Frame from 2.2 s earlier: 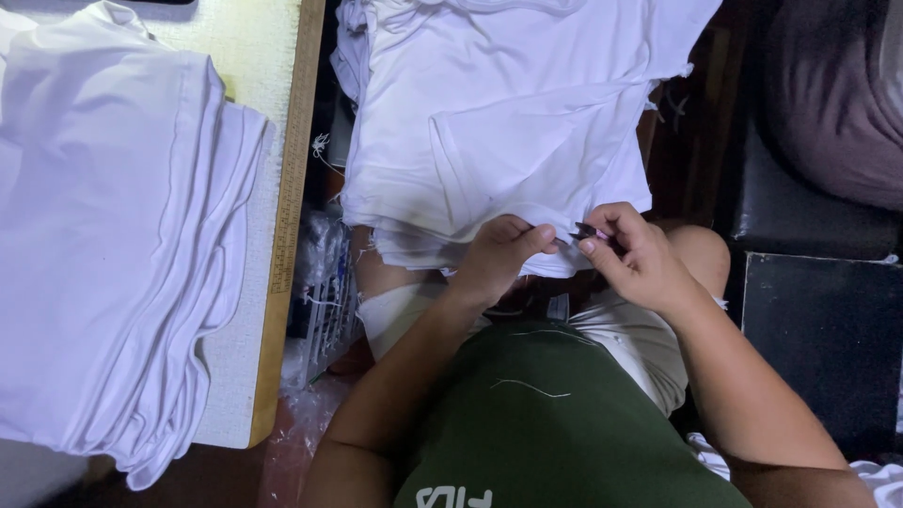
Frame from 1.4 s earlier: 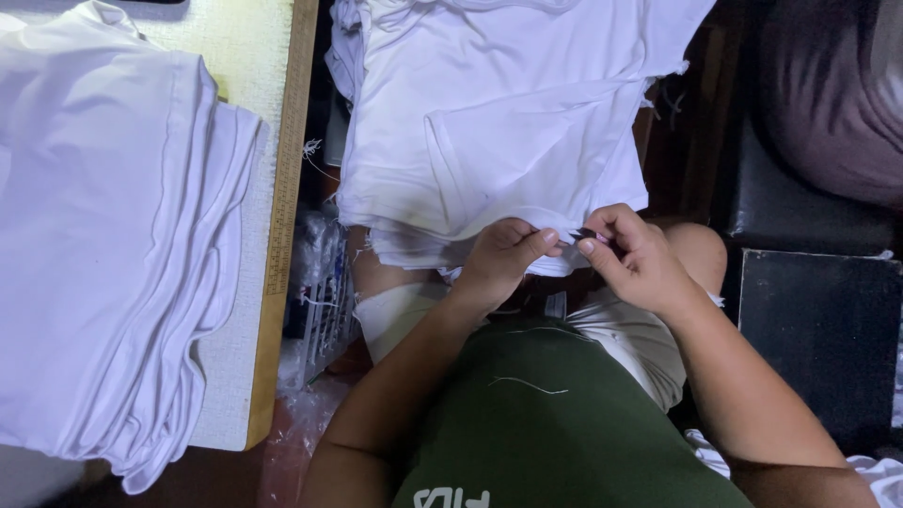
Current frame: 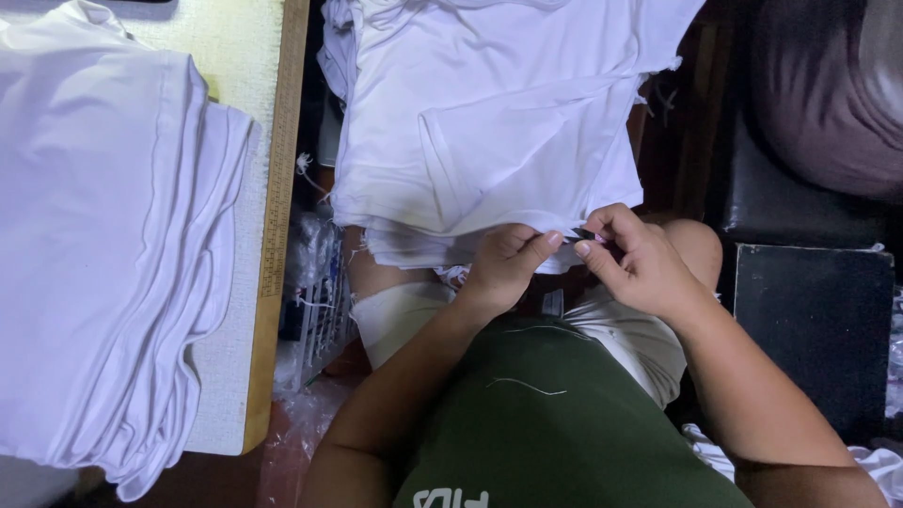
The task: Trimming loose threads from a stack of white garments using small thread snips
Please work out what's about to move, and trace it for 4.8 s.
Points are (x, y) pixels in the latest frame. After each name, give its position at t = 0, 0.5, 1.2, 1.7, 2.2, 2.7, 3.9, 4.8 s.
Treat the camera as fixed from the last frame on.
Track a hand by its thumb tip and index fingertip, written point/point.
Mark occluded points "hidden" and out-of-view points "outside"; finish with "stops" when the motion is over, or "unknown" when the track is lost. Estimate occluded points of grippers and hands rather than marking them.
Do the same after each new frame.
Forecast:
small black thread snips: (588, 237) (584, 233) (583, 236) (583, 229) (588, 213) (585, 237) stops
left hand: (557, 233)/(555, 245) (563, 234)/(559, 250) (563, 242)/(564, 253) (568, 238)/(574, 241) (545, 224)/(545, 247) (549, 232)/(548, 251) (551, 235)/(553, 253) (556, 238)/(560, 249)
right hand: (583, 247)/(591, 233) (579, 240)/(589, 235) (580, 243)/(589, 235) (565, 233)/(558, 216) (586, 225)/(585, 206) (579, 250)/(584, 229) (580, 235)/(580, 233) (576, 246)/(583, 230)

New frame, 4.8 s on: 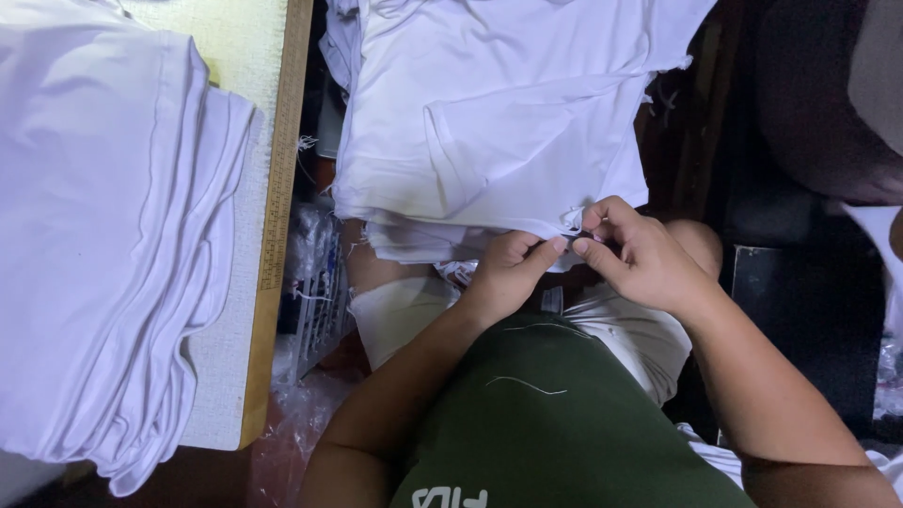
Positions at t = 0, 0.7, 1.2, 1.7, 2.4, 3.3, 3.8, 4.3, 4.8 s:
small black thread snips: (584, 237) (580, 234) (570, 229) (574, 229) (579, 225) (561, 234) (591, 215) (647, 238) (598, 242)
white T-shirt: (526, 148) (524, 148) (520, 148) (522, 149) (524, 149) (520, 149) (522, 150) (522, 104) hidden
white T-shirt: hidden hidden hidden hidden hidden hidden hidden (550, 196) (533, 172)
left hand: (562, 237)/(565, 248) (559, 243)/(559, 252) (557, 245)/(556, 256) (558, 236)/(561, 250) (561, 247)/(566, 250) (541, 240)/(548, 250) (540, 239)/(547, 247) (416, 77)/(410, 58) (530, 266)/(534, 257)
right hand: (583, 246)/(590, 230) (582, 243)/(586, 229) (569, 238)/(574, 233) (571, 237)/(578, 228) (554, 232)/(553, 234) (556, 249)/(562, 233) (568, 223)/(561, 189) (628, 242)/(632, 230) (582, 252)/(573, 233)

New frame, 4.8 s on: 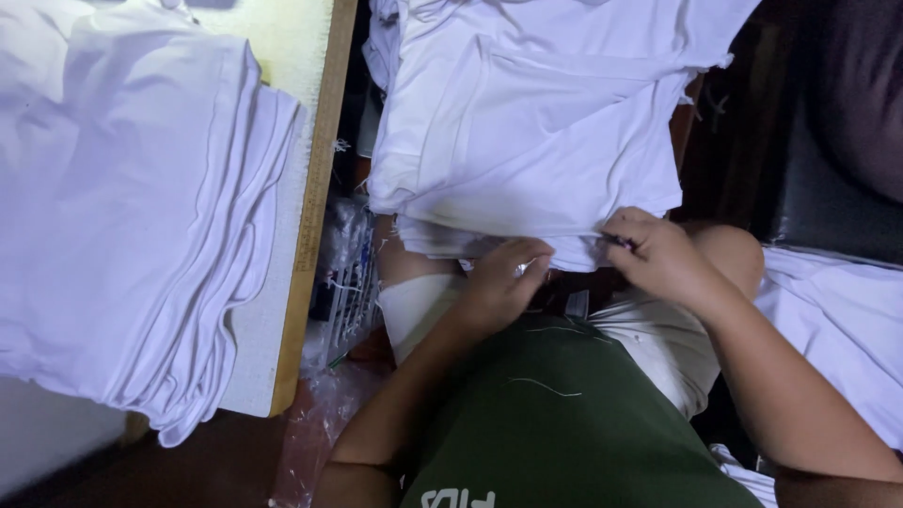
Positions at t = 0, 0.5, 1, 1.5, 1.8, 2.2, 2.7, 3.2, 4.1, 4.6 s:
small black thread snips: (621, 241) (595, 201) (632, 215) (613, 228) (623, 218) (604, 223) stops
white T-shirt: (557, 169) (553, 148) stops
left hand: (549, 262)/(554, 254) (581, 224)/(582, 230) (568, 201)/(564, 220) (575, 217)/(565, 242) (572, 208)/(566, 234) (574, 214)/(565, 238) (573, 220)/(568, 247) (584, 225)/(576, 247) (588, 233)/(572, 256) (582, 243)/(569, 258)
right hand: (604, 251)/(595, 231) (580, 210)/(570, 201) (610, 209)/(605, 194) (589, 226)/(586, 217) (620, 228)/(618, 210) (596, 234)/(608, 218) (601, 231)/(609, 222) (592, 234)/(603, 218) (595, 232)/(603, 225) (593, 235)/(606, 226)

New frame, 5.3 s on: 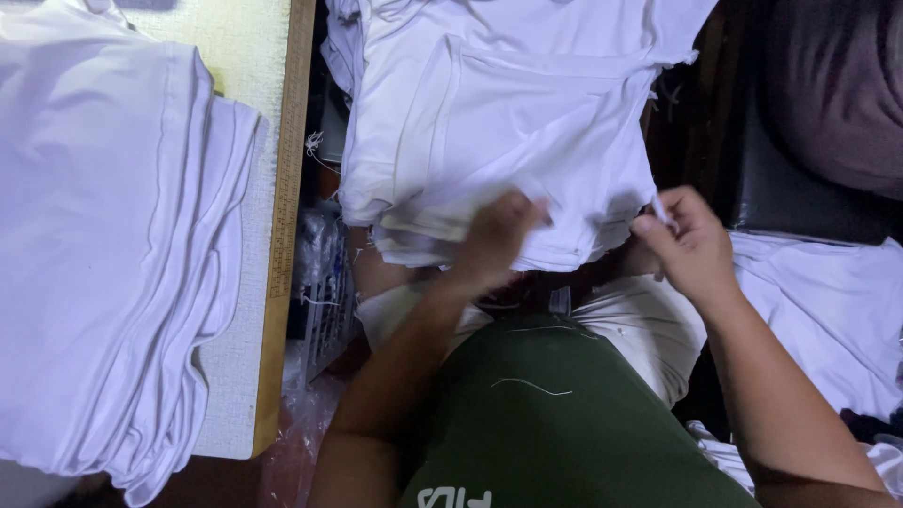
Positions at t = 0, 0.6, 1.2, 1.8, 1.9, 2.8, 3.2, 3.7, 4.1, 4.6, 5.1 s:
small black thread snips: (663, 217) (597, 240) (603, 204) (607, 229) (608, 229) (602, 223) (616, 228) (601, 237) (585, 236) (586, 230) (587, 238)
white T-shirt: hidden (552, 182) (537, 163) (544, 152) stops
left hand: (554, 197)/(541, 219) (548, 271)/(552, 263) (576, 232)/(573, 244) (568, 231)/(571, 233) (559, 231)/(564, 228) (539, 229)/(547, 248) (564, 230)/(558, 255) (562, 233)/(552, 251) (558, 229)/(551, 248) (556, 231)/(557, 249) (559, 235)/(560, 251)
right hand: (642, 225)/(651, 214) (576, 248)/(573, 238) (577, 216)/(574, 226) (581, 233)/(582, 211) (582, 230)/(585, 216) (577, 225)/(573, 230) (596, 225)/(594, 221) (599, 248)/(604, 226) (583, 242)/(586, 226) (585, 231)/(585, 229) (588, 242)/(594, 230)

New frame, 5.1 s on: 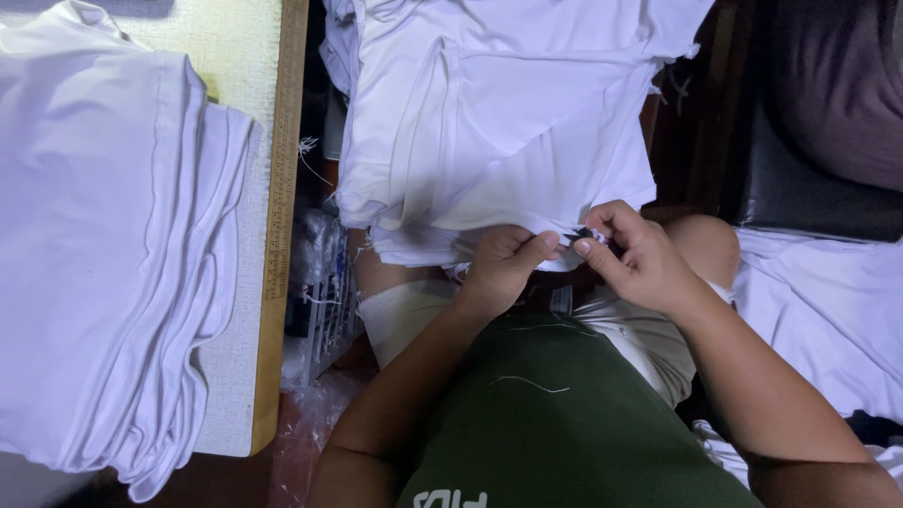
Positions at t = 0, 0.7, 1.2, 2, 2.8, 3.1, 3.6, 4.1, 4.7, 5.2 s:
small black thread snips: (583, 237) (584, 238) (583, 232) (579, 226) (585, 207) (585, 214) (610, 242) (577, 222) (569, 170) (591, 173)
white T-shirt: (536, 155) (533, 157) (531, 158) (533, 157) (531, 157) (532, 157) (524, 108) hidden hidden hidden
white T-shirt: hidden hidden hidden hidden hidden hidden (562, 196) (553, 169) (526, 160) (535, 164)
left hand: (552, 234)/(555, 250) (555, 239)/(552, 257) (558, 238)/(554, 262) (556, 244)/(549, 262) (553, 248)/(542, 268) (562, 249)/(548, 267) (428, 72)/(405, 41) (532, 258)/(539, 236) (561, 245)/(556, 230) (542, 218)/(548, 224)
right hand: (583, 241)/(589, 229) (581, 245)/(587, 230) (574, 234)/(582, 233) (574, 230)/(582, 232) (590, 212)/(588, 213) (562, 223)/(559, 198) (593, 247)/(592, 228) (571, 236)/(563, 235) (545, 185)/(548, 194) (566, 180)/(557, 176)

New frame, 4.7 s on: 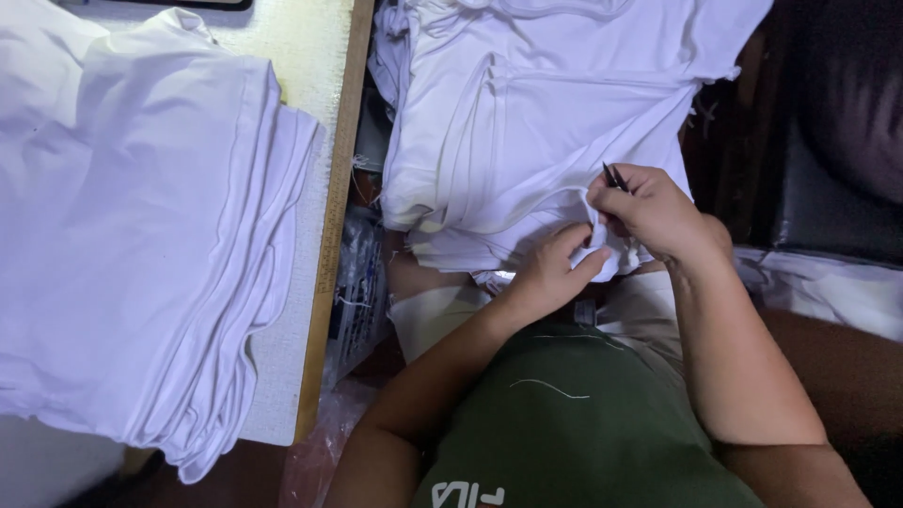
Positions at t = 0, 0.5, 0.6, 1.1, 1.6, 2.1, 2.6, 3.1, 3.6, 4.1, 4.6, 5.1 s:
small black thread snips: (615, 179) (637, 183) (641, 198) (614, 236) (610, 240) (608, 239) (582, 253) (559, 265) (613, 221) (649, 246) (652, 230) (612, 237)
white T-shirt: (571, 169) (577, 175) (577, 175) (574, 175) (573, 173) (573, 172) (579, 139) hidden hidden hidden hidden hidden
white T-shirt: hidden hidden hidden hidden hidden hidden hidden (584, 193) (588, 172) (592, 170) (585, 164) (581, 166)
left hand: (602, 252)/(598, 238) (582, 226)/(587, 233) (581, 227)/(586, 235) (594, 230)/(594, 244) (587, 231)/(585, 246) (589, 233)/(581, 253) (512, 149)/(492, 106) (507, 252)/(523, 263) (617, 264)/(597, 258) (595, 223)/(583, 253) (594, 218)/(585, 245) (585, 226)/(576, 245)
right hand: (591, 193)/(594, 202) (611, 189)/(603, 186) (616, 204)/(606, 198) (608, 239)/(611, 224) (609, 252)/(618, 233) (606, 246)/(608, 240) (567, 278)/(572, 256) (567, 279)/(569, 258) (582, 230)/(586, 237) (616, 250)/(619, 225) (648, 229)/(637, 217) (607, 248)/(613, 229)

